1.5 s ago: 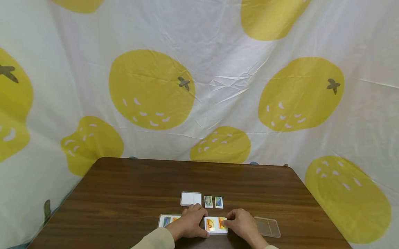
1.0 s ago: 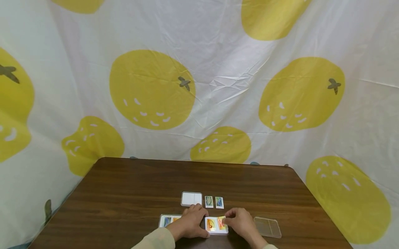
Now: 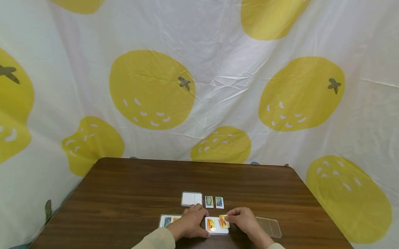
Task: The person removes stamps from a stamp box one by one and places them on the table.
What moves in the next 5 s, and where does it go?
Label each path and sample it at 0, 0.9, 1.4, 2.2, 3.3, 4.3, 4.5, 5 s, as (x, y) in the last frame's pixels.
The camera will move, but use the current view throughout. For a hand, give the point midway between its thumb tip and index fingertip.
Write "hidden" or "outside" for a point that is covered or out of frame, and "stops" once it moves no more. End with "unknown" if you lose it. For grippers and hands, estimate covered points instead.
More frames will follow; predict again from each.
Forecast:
orange and yellow stamp: (224, 221) (235, 219) (237, 221) (234, 224) (244, 225) stops
right hand: (228, 212) (237, 211) (239, 213) (237, 216) (245, 216) (240, 210) (238, 207) (229, 204)

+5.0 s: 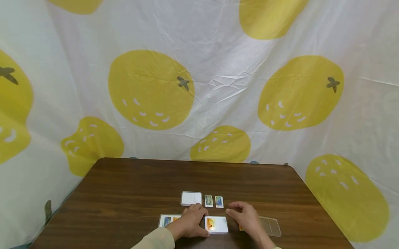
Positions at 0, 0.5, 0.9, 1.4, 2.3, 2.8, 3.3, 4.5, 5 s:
right hand: (228, 204) (221, 207) (218, 206) (215, 209) (216, 214) (215, 214) (216, 213) stops

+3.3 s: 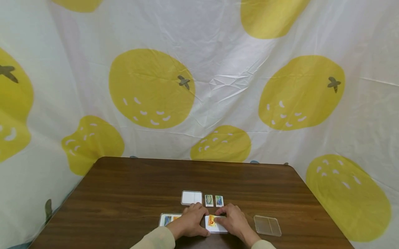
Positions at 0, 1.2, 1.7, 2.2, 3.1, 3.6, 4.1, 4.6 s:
orange and yellow stamp: (213, 221) (213, 220) (213, 219) (213, 219) (214, 216) (225, 214) (233, 217) (233, 223)
right hand: (216, 213) (217, 211) (217, 210) (218, 211) (220, 209) (229, 207) (236, 209) (237, 213)

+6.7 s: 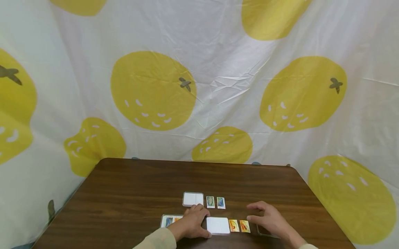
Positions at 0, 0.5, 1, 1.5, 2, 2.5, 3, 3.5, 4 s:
clear plastic box lid: (267, 230) (267, 230) (267, 230) (269, 227) (268, 226) (265, 223) (253, 214) (236, 212) (222, 217)
left hand: (212, 221) (212, 221) (212, 221) (212, 221) (212, 221) (212, 219) (210, 211) (214, 207) (216, 209)
right hand: (247, 207) (264, 212) (272, 218) (272, 222) (271, 222) (268, 219) (256, 209) (239, 207) (227, 209)

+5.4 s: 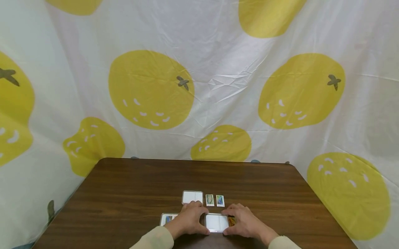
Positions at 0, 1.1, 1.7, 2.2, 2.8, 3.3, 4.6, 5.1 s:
left hand: (211, 218) (212, 219) (212, 220) (211, 220) (211, 218) (205, 209) (175, 213) (174, 216)
right hand: (223, 217) (222, 219) (223, 220) (223, 220) (220, 210) (213, 204) (190, 213) (185, 217)

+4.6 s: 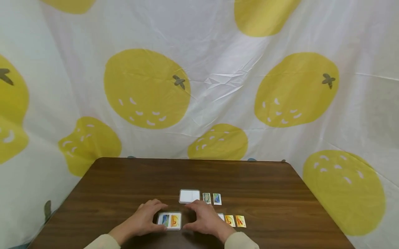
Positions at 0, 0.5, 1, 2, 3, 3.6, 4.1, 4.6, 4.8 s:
right hand: (187, 211) (182, 215) stops

